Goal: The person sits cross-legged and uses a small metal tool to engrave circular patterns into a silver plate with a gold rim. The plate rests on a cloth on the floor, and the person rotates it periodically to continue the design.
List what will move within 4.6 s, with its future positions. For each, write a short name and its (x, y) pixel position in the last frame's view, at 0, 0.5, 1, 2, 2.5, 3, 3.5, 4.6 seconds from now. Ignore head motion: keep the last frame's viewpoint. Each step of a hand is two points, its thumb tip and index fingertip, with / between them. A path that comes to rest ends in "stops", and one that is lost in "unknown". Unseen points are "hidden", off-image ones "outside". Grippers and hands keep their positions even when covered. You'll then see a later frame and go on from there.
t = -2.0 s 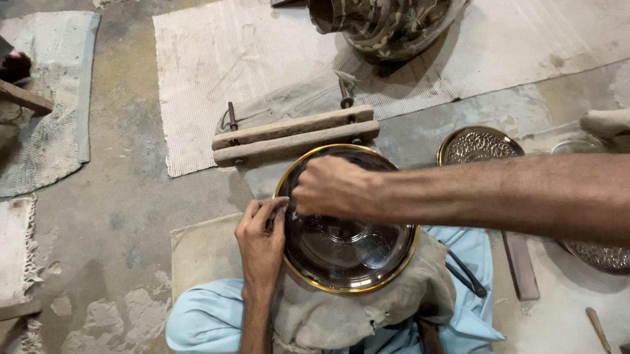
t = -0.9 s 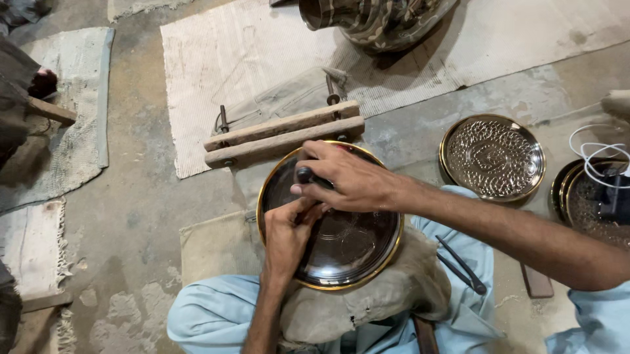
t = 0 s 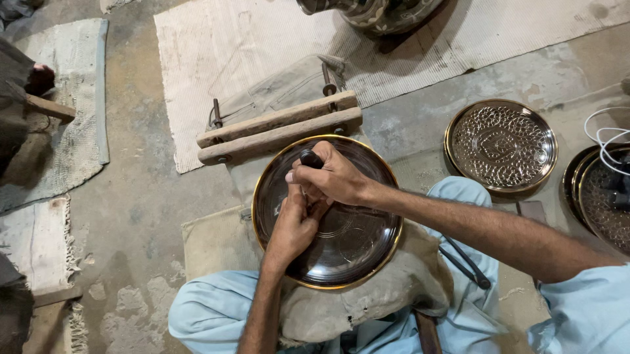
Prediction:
right hand: (292, 176)/(314, 190) (294, 172)/(312, 187) (295, 171)/(310, 188) (295, 175)/(313, 188) (294, 175)/(312, 188) (295, 174)/(313, 188) (296, 175)/(315, 187) (291, 182)/(303, 196)

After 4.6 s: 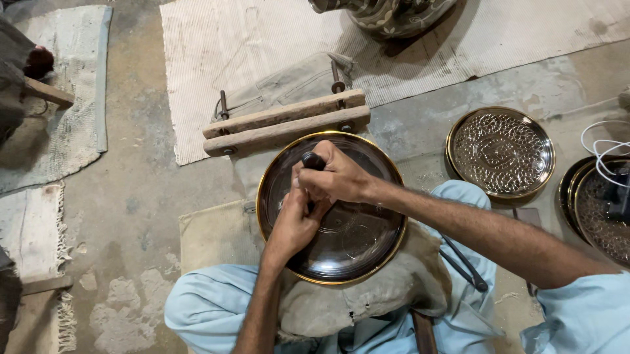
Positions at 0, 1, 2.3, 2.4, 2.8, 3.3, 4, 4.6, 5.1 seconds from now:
gold-rimmed dark metal plate with scribed circles: (331, 207) (333, 209) (333, 209) (333, 208) (337, 207) (336, 202) (334, 203) (333, 202) (339, 195)
long dark metal divider compass: (312, 176) (318, 171) (318, 171) (318, 171) (313, 171) (318, 177) (275, 181) (337, 192) hidden
left hand: (332, 198)/(324, 179) (322, 201)/(316, 162) (323, 203)/(315, 160) (325, 202)/(315, 161) (331, 200)/(303, 161) (330, 195)/(313, 165) (315, 198)/(308, 183) (330, 202)/(340, 187) (328, 196)/(326, 195)
right hand: (301, 175)/(311, 191) (306, 168)/(322, 185) (305, 169)/(319, 185) (306, 169)/(319, 185) (304, 174)/(319, 185) (306, 190)/(317, 188) (273, 197)/(289, 176) (355, 201)/(340, 186) (306, 190)/(308, 185)

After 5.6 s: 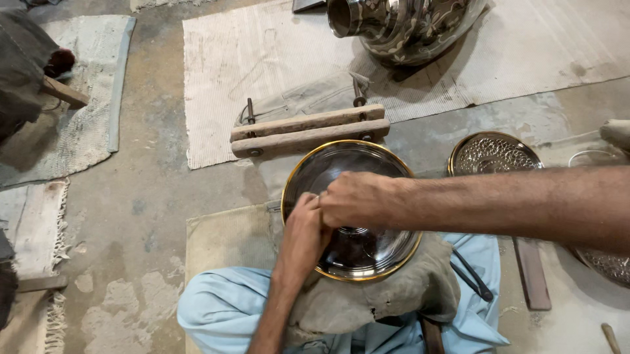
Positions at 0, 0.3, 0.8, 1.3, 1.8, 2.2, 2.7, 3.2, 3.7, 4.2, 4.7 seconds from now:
long dark metal divider compass: hidden hidden hidden (344, 203) (339, 193) (400, 196) (473, 200) (543, 203) (512, 310) stops
dark metal divider compass with curved legs: (471, 275) (471, 275) (471, 275) (471, 275) (471, 275) (471, 275) (471, 275) (471, 275) (471, 275) (477, 270) (489, 252)
left hand: (328, 224)/(335, 210) (278, 201)/(272, 188) (280, 198)/(284, 186) (282, 198)/(284, 187) (282, 198)/(284, 187) (282, 198)/(283, 186) (282, 199)/(283, 187) (281, 204)/(281, 194) (283, 217)/(280, 210) (295, 242)/(285, 228) (281, 238)/(274, 226)
right hand: (356, 210)/(354, 206) (344, 230)/(348, 228) (340, 204)/(330, 198) (361, 182)/(366, 182) (357, 172)/(367, 171) (365, 198)/(369, 194) (338, 220)/(345, 218) (513, 214)/(519, 190) (509, 302)/(513, 290) (467, 273)/(473, 259) (496, 264)/(498, 250)

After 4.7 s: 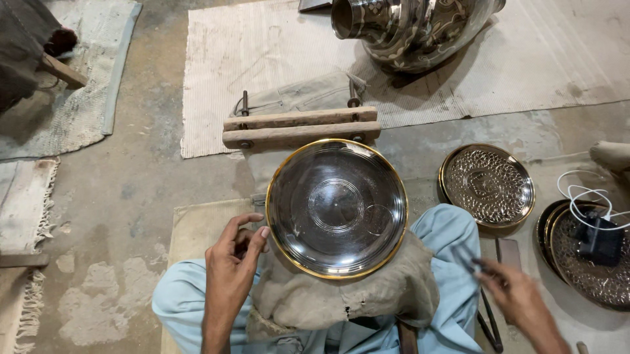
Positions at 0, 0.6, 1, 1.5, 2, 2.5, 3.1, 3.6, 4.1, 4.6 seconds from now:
dark metal divider compass with curved legs: (470, 264) (400, 224) (367, 230) (367, 226) (367, 224) (358, 227) (353, 238) (347, 234) (347, 239) (339, 236)
left hand: (265, 230)/(259, 218) (345, 224)/(349, 207) (360, 234)/(363, 216) (359, 235)/(360, 223) (358, 233)/(360, 223) (349, 237)/(353, 215) (353, 247)/(356, 230) (351, 243)/(349, 235) (352, 243)/(354, 238) (326, 237)/(329, 222)
right hand: (477, 277)/(480, 264) (436, 229)/(408, 217) (376, 225)/(358, 213) (377, 228)/(356, 217) (380, 228)/(357, 218) (384, 230)/(348, 218) (370, 247)/(354, 236) (362, 239)/(356, 228) (364, 247)/(357, 235) (362, 252)/(356, 238)

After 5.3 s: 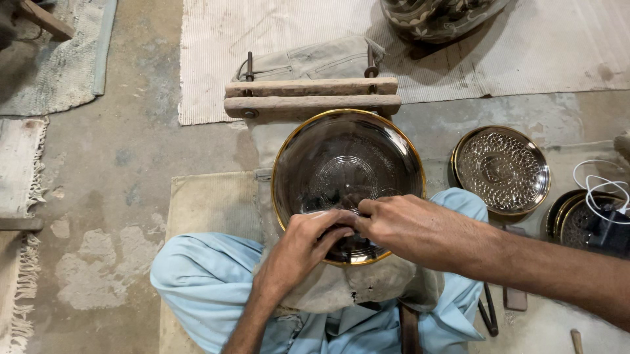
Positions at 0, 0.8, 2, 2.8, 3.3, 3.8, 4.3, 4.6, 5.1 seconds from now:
gold-rimmed dark metal plate with scribed circles: (348, 187) (348, 187) (348, 187) (348, 187) (359, 192) (361, 196) (359, 191) (355, 190) (356, 186)
dark metal divider compass with curved legs: (352, 216) (353, 228) (348, 230) (368, 242) (387, 233) (396, 223) (399, 218) (405, 214) (390, 213)
left hand: (351, 235)/(353, 218) (340, 224)/(347, 208) (332, 222)/(335, 204) (335, 216)/(336, 201) (297, 202)/(287, 180) (299, 179)/(299, 179) (288, 175)/(299, 160) stops
right hand: (381, 230)/(349, 213) (388, 248)/(381, 234) (394, 239)/(360, 216) (394, 238)/(395, 241) (406, 232)/(402, 234) (407, 226)/(426, 245) (418, 220)/(421, 237) (420, 215)/(420, 232) (413, 225)/(413, 237)

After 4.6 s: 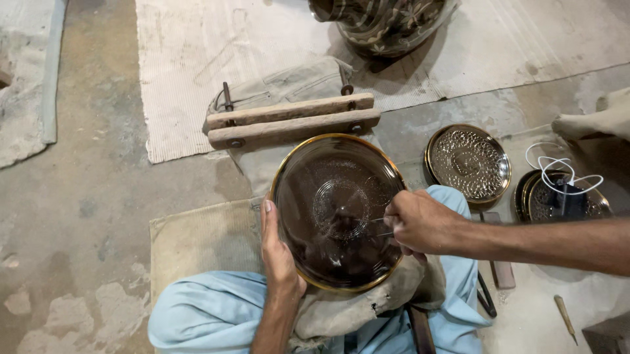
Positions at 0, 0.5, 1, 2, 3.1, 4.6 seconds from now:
dark metal divider compass with curved legs: (385, 225) (372, 227) (379, 239) (363, 221) (363, 235) (383, 246)
left hand: (265, 206)/(281, 185) (266, 206)/(278, 187) (262, 200)/(287, 181) (259, 208)/(274, 192) (255, 209)/(271, 190) (365, 242)/(364, 224)
right hand: (399, 224)/(402, 240) (394, 235)/(396, 247) (417, 246)/(414, 220) (392, 220)/(374, 225) (384, 252)/(394, 263) (404, 231)/(366, 234)

